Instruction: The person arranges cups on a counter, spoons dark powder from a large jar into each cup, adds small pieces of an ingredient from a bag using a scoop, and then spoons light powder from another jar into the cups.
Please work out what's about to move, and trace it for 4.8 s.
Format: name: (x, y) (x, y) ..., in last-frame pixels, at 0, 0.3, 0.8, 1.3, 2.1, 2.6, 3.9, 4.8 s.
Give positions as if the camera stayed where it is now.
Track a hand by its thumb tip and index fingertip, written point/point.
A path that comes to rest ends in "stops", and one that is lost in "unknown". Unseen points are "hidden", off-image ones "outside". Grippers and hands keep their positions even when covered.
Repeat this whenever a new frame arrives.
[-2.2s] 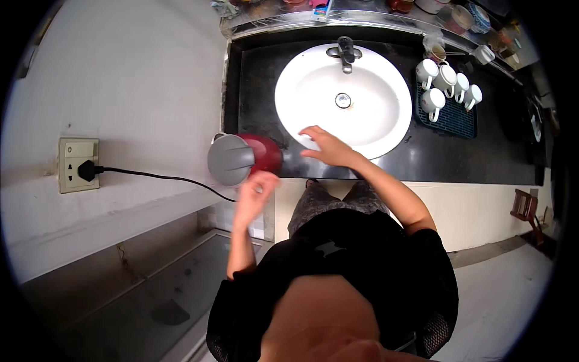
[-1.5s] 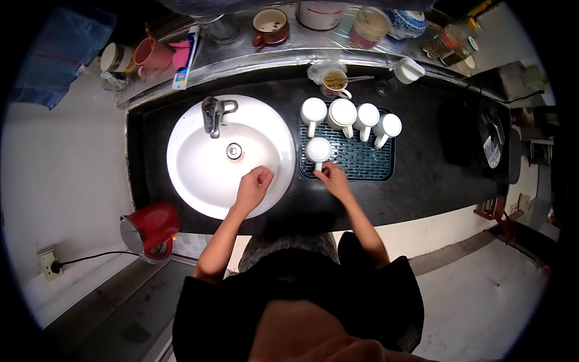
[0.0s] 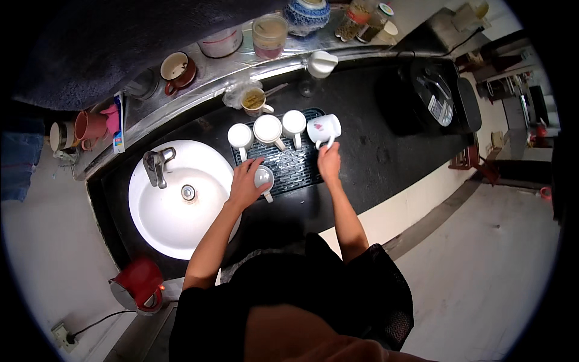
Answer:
white mug: (263, 178) (260, 181) (255, 182) (252, 193) stops
white mug: (324, 129) (296, 170) (282, 181) stops
white mug: (293, 123) (293, 123) (293, 123) (301, 127) (305, 166) (307, 178) stops
white mug: (240, 137) (240, 137) (240, 137) (242, 136) (241, 141) (249, 145) (241, 160) (241, 160)
large cream mug: (268, 129) (268, 129) (268, 129) (268, 129) (268, 129) (273, 129) (273, 157) (273, 157)
left hand: (267, 185)/(262, 161) (265, 193)/(259, 166) (258, 183)/(249, 161) (246, 159)/(242, 156) (233, 159)/(241, 161) (242, 160)/(238, 170) (252, 177)/(246, 176) (182, 208)/(187, 207)
right hand: (325, 145)/(331, 148) (312, 182)/(312, 189) (284, 196)/(282, 204) (306, 146)/(309, 146) (301, 187)/(294, 191) (282, 145)/(289, 144) (308, 145)/(311, 145) (163, 172)/(157, 166)

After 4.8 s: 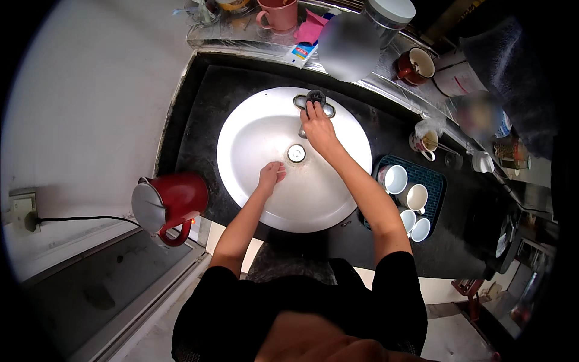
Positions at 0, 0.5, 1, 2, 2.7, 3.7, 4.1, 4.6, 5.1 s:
large white tea jar: (447, 81) (447, 81) (447, 81) (447, 81) (454, 94) (326, 203) (309, 215) (294, 214) (308, 219)
left hand: (278, 163)/(282, 165) (280, 147)/(286, 148) (297, 136)/(306, 140) (301, 147)/(301, 118) (293, 197)/(291, 186) (302, 214)/(305, 182) (287, 219)/(292, 189) (274, 220)/(277, 192) (287, 229)/(294, 196)
right hand: (309, 121)/(307, 111) (327, 133)/(318, 131) (301, 138)/(299, 140) (358, 152)/(363, 130) (470, 115)/(479, 119) (332, 247)/(345, 238) (315, 251)/(327, 244) (309, 257)/(320, 249) (326, 263)/(332, 255)

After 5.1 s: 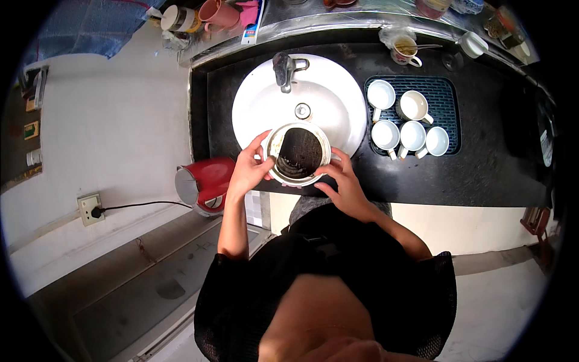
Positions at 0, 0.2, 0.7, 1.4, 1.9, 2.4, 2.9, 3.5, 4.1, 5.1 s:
large white tea jar: (298, 154) (299, 151) (269, 167) (283, 150) (292, 157) (302, 158) (336, 182) (339, 182) (342, 181) (352, 150)
left hand: (272, 163)/(272, 135) (272, 160)/(271, 134) (245, 179)/(230, 149) (262, 164)/(255, 138) (267, 166)/(264, 142) (274, 163)/(276, 136) (316, 176)/(326, 152) (325, 176)/(335, 153) (326, 175)/(336, 152) (332, 147)/(339, 123)
right hand: (320, 188)/(320, 178) (318, 184)/(322, 175) (306, 196)/(306, 186) (310, 179)/(308, 169) (313, 185)/(315, 176) (331, 182)/(327, 171) (312, 182)/(310, 179) (317, 186)/(312, 184) (321, 180)/(314, 176) (370, 154)/(368, 146)

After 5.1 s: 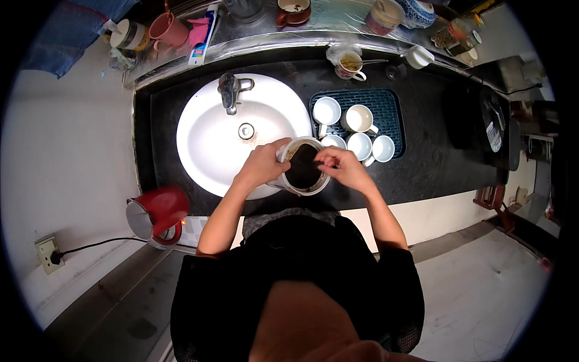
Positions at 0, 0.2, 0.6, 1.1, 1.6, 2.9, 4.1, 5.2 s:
large white tea jar: (302, 167) (295, 165) (281, 170) (281, 170) (277, 169) (276, 170) (300, 197) (307, 182)
left hand: (284, 166)/(289, 142) (273, 167)/(277, 141) (259, 175)/(259, 149) (258, 175)/(259, 148) (255, 175)/(255, 147) (253, 175)/(254, 148) (287, 197)/(291, 173) (288, 180)/(296, 156)
right hand: (321, 169)/(319, 161) (339, 155)/(339, 149) (338, 150)/(335, 143) (339, 152)/(337, 146) (340, 136)/(337, 132) (362, 116)/(361, 112) (271, 198)/(264, 196) (310, 189)/(307, 181)

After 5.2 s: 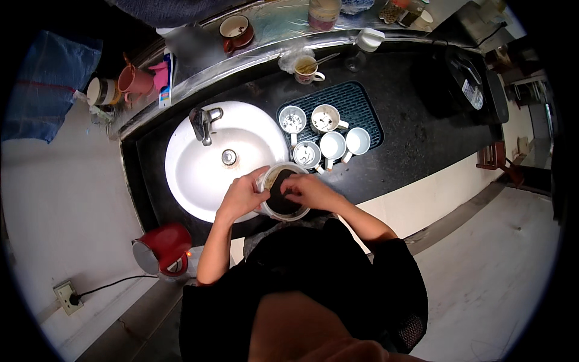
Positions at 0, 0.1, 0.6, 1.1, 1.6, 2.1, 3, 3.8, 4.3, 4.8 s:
large white tea jar: (285, 192) (288, 188) (283, 183) (276, 185) (275, 187) (279, 198) (251, 167) (280, 12) stops
left hand: (265, 194)/(269, 170) (269, 192)/(271, 166) (264, 187)/(263, 163) (256, 189)/(255, 166) (256, 191)/(253, 166) (259, 207)/(255, 182) (217, 182)/(212, 160) (281, 205)/(288, 208) (322, 207)/(326, 213) (351, 215)/(350, 217)
right hand: (290, 198)/(286, 192) (296, 192)/(293, 186) (336, 151)/(336, 145) (347, 147)/(347, 141) (362, 143)/(360, 138) (278, 203)/(271, 201) (280, 191)/(270, 189) outside (339, 64)/(343, 66) (305, 56)/(307, 60)

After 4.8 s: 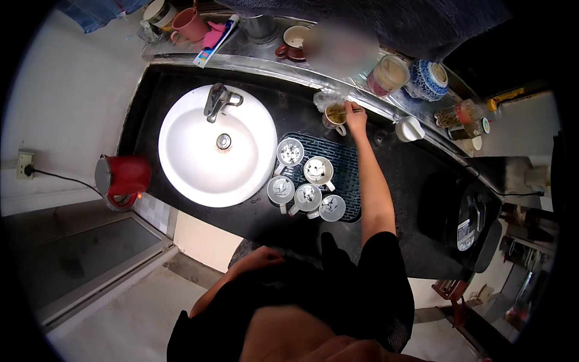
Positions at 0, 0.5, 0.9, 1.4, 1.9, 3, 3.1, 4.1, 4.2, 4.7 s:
metal chopsticks: (350, 111) (355, 116) (354, 117) (355, 118) (365, 124) (371, 124) (371, 124) (323, 153) stops
left hand: (283, 262)/(283, 262) (285, 251)/(281, 256) (282, 251)/(283, 249) (280, 253)/(282, 249) (282, 250)/(282, 248) (282, 247)/(280, 245) (281, 246)/(280, 245) (288, 152)/(287, 151) stops
right hand: (345, 102)/(345, 107) (348, 108)/(350, 113) (352, 112)/(354, 115) (357, 111)/(356, 112) (367, 116)/(363, 118) (378, 121)/(374, 120) (379, 121)/(375, 120) (335, 146)/(329, 146) stops

